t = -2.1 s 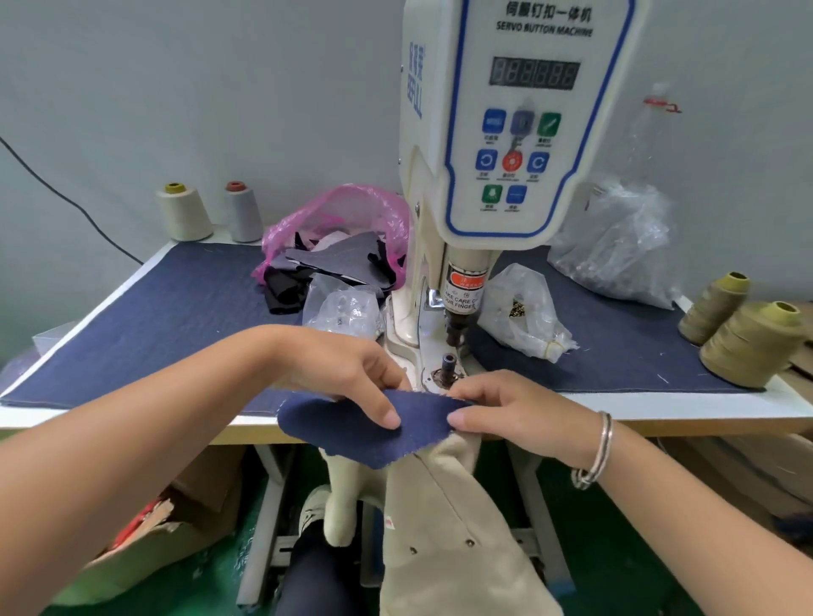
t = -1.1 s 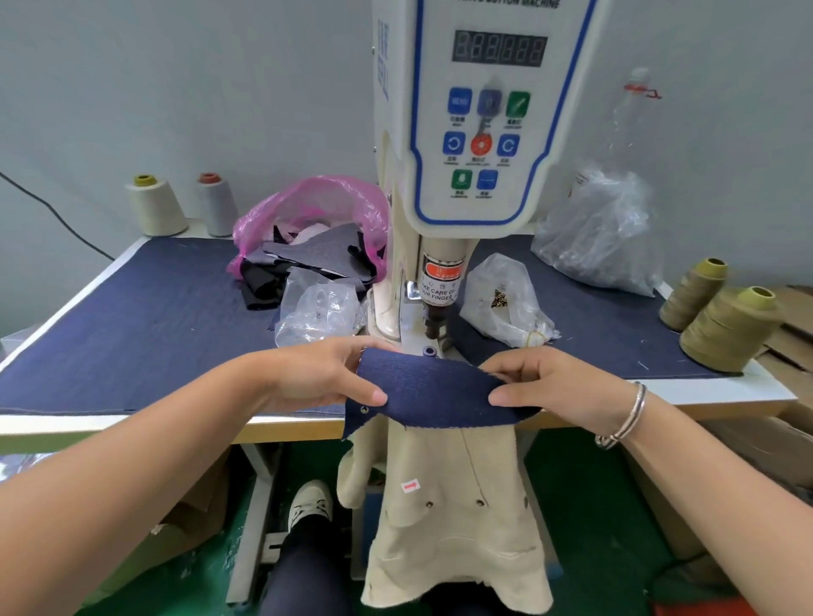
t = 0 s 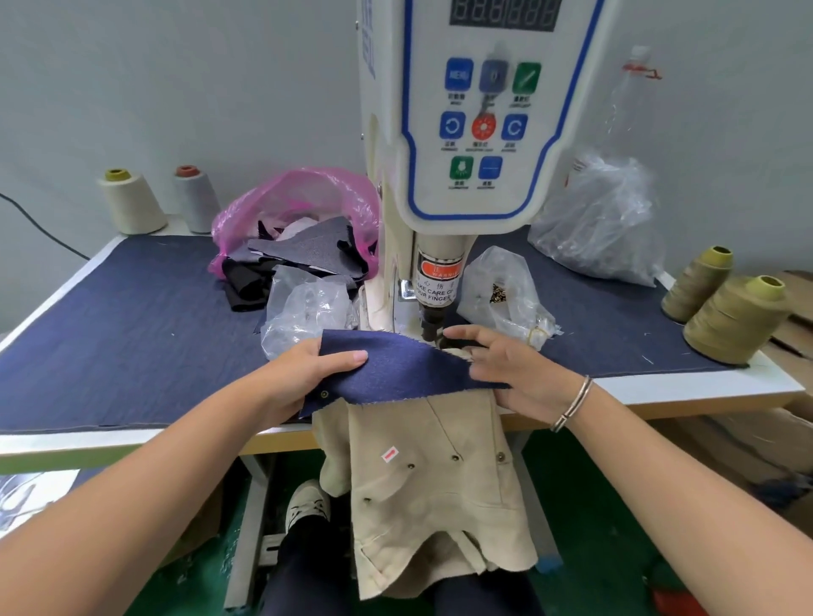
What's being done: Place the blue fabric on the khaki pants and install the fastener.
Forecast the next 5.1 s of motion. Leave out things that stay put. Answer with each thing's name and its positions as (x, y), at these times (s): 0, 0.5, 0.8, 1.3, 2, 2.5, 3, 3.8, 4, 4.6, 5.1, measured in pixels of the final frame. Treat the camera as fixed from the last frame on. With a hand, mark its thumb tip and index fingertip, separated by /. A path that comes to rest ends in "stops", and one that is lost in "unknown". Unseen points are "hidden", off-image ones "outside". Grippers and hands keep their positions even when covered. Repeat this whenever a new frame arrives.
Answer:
khaki pants: (429, 476) (419, 466) (420, 463) (420, 464) (440, 498) (482, 477) (436, 501) (488, 477) (471, 495) (386, 455) (351, 480)
long blue denim scrap: (400, 370) (381, 363) (382, 361) (383, 360) (452, 400) (583, 375) (565, 449) (627, 500) (574, 506) (523, 528) hidden
left hand: (369, 357)/(374, 358) (359, 359)/(372, 347) (355, 353)/(369, 349) (353, 351)/(368, 349) (424, 380)/(438, 381) (398, 412)/(383, 428) (471, 367)/(476, 347) (465, 379)/(467, 383) (489, 385)/(489, 391) (352, 356)/(338, 378) (375, 364)/(352, 378)
right hand: (457, 372)/(440, 335) (461, 357)/(454, 335) (458, 349)/(463, 332) (458, 345)/(463, 331) (467, 371)/(451, 386) (654, 281)/(626, 273) (478, 369)/(468, 373) (544, 344)/(558, 331) (477, 408)/(466, 405) (529, 289)/(529, 301) (498, 289)/(500, 278)

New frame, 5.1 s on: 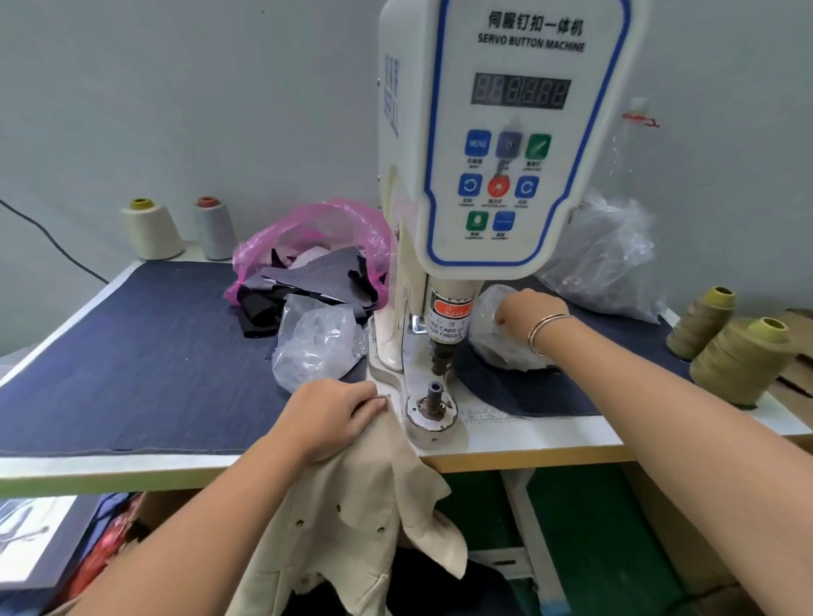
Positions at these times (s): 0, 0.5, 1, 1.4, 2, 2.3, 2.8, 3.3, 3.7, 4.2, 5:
khaki pants: (356, 514) (359, 506) (361, 508) (364, 509) (363, 508) (365, 511) (365, 507) (363, 510) (365, 511) (396, 523) (357, 516)
small metal fastener cap: hidden hidden hidden (491, 342) (444, 373) (442, 372) (442, 371) (437, 376) (435, 375) (434, 376) hidden
left hand: (383, 395)/(360, 409) (380, 392)/(358, 409) (377, 391)/(357, 411) (377, 392)/(357, 414) (376, 392)/(354, 414) (377, 391)/(356, 412) (376, 391)/(356, 412) (376, 392)/(353, 414) (376, 393)/(359, 413) (427, 373)/(435, 376) (350, 373)/(345, 351)
right hand: (505, 323)/(506, 312) (494, 330)/(499, 318) (516, 316)/(519, 327) (482, 340)/(487, 354) (440, 373)/(438, 386) (438, 370)/(432, 383) (439, 369)/(429, 380) (433, 379)/(435, 386) (430, 376)/(434, 384) (432, 376)/(427, 382) (420, 399)/(414, 391)

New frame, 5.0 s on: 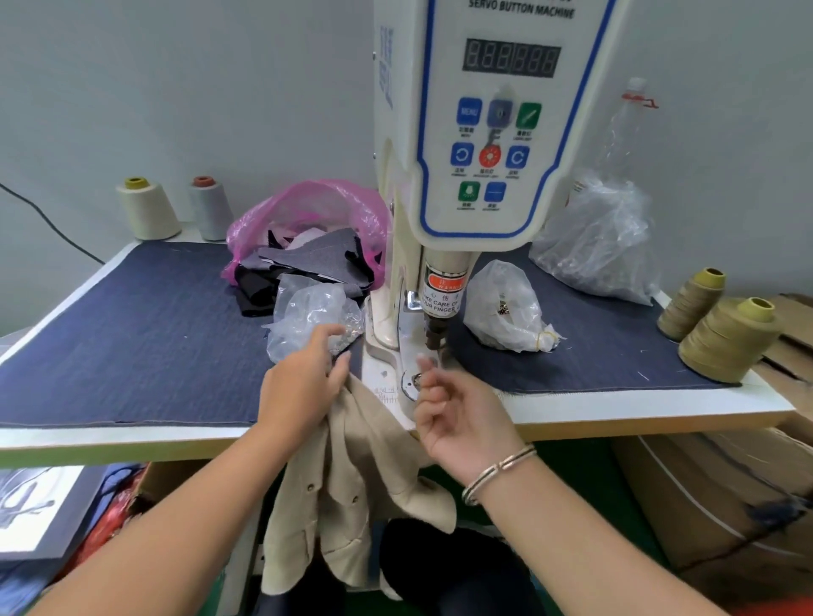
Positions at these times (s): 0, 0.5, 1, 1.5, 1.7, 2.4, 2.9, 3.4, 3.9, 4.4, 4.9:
small metal fastener base: hidden hidden hidden hidden hidden hidden hidden (313, 303) (409, 378) (428, 356) (430, 355)
left hand: (346, 350)/(341, 328) (339, 358)/(336, 368) (334, 368)/(326, 385) (333, 369)/(324, 388) (334, 368)/(325, 387) (333, 363)/(333, 376) (333, 361)/(330, 377) (336, 358)/(349, 357) stops
right hand: (414, 373)/(408, 365) (325, 314)/(321, 309) (326, 317)/(313, 326) (329, 317)/(317, 329) (331, 318)/(323, 331) (324, 310)/(324, 315) (332, 311)/(330, 316) (311, 300)/(309, 311) (406, 380)/(404, 391) (430, 354)/(437, 354) (436, 355)/(434, 352)

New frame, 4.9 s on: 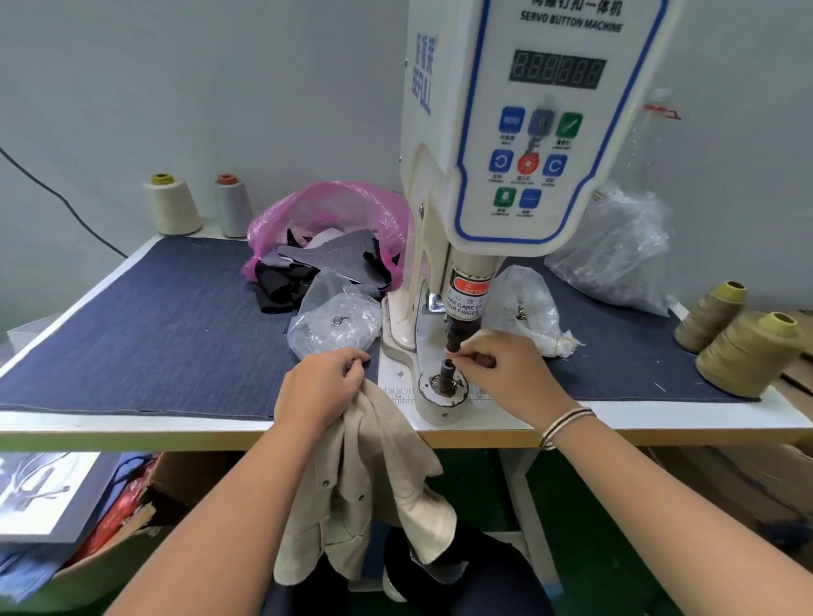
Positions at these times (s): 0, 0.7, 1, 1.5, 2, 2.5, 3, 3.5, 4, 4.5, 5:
khaki pants: (362, 480) (372, 473) (368, 450) (354, 471) (323, 504) (349, 506) (408, 495) (435, 491) (404, 464) (403, 467) (397, 468)
long blue denim scrap: hidden hidden hidden hidden hidden (482, 603) (515, 580) (530, 575) (517, 535) (516, 535) (508, 537)
triangular blue denim scrap: (337, 255) (337, 255) (328, 248) (293, 266) (325, 430) (415, 444) (448, 428) (459, 413) (425, 392) (422, 387) (414, 385)
left hand: (354, 358)/(369, 355) (357, 359)/(370, 350) (357, 354)/(355, 358) (359, 350)/(370, 359) (367, 357)/(385, 358) (393, 396)/(371, 398) (405, 380)/(393, 400) (380, 390)/(354, 399) (348, 370)/(328, 381) (344, 367)/(318, 375) (329, 361)/(325, 369)
right hand: (455, 358)/(452, 355) (326, 255)/(330, 263) (348, 276)/(343, 271) (291, 218)/(284, 237) (339, 409)/(342, 428) (403, 383)/(408, 401) (482, 410)/(482, 415) (495, 374)/(501, 403) (471, 356)/(472, 373) (465, 350)/(452, 368) (464, 348)/(446, 365)

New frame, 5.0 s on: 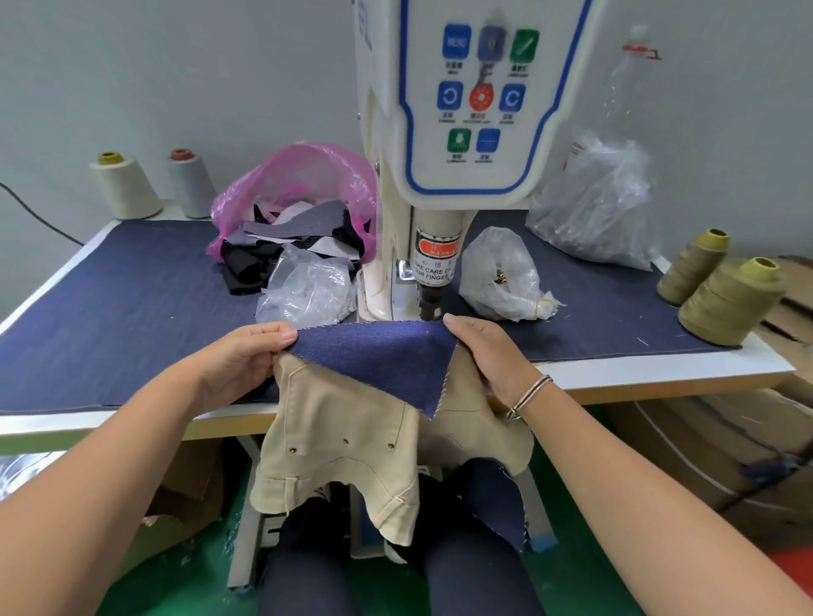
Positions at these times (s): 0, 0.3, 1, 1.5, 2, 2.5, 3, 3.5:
khaki pants: (379, 442) (377, 443) (414, 457) (373, 472) (376, 475) stops
triangular blue denim scrap: (391, 358) (392, 359) (443, 393) (418, 403) stops
small metal fastener cap: hidden hidden hidden hidden hidden hidden (498, 263) (433, 321)
left hand: (299, 339)/(298, 348) (306, 342)/(297, 350) (384, 349)/(382, 358) stops
right hand: (442, 316)/(424, 335) (444, 315)/(430, 339) (531, 254)/(526, 267) (497, 271)/(500, 278) (496, 274)/(497, 273) (499, 280)/(499, 273) (500, 256)/(504, 262) (427, 326)/(432, 335)

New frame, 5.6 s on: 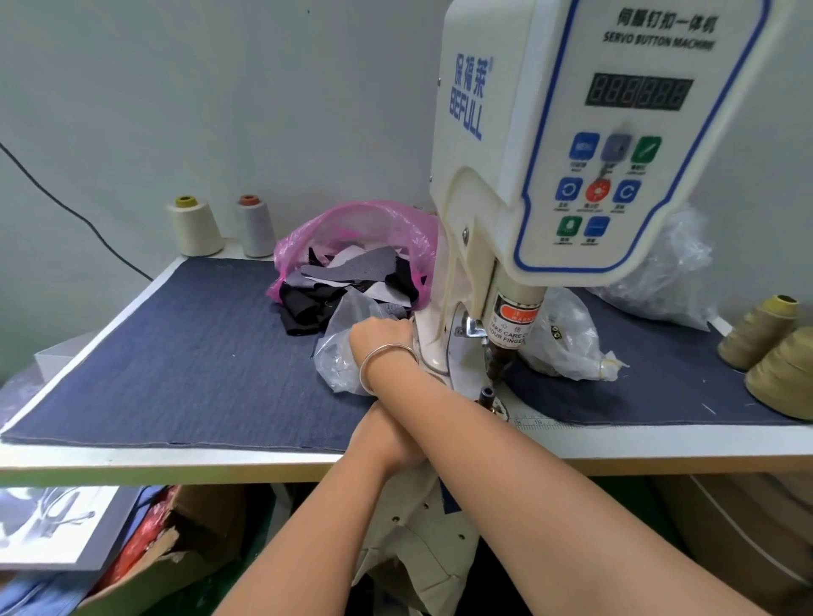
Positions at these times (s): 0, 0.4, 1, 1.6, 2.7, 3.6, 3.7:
khaki pants: hidden (416, 538) (419, 536) (433, 544) (434, 538) (421, 550) (407, 548)
triangular blue denim scrap: hidden (453, 486) (457, 480) (474, 463) (474, 460) (487, 500) (481, 503)
small metal fastener base: hidden hidden (375, 353) (502, 396) hidden hidden hidden
right hand: (370, 346)/(359, 339) (372, 333)/(371, 335) (374, 353)/(385, 355) (513, 393)/(519, 396) (522, 397)/(512, 390) (528, 391)/(521, 390) (531, 397)/(528, 392)

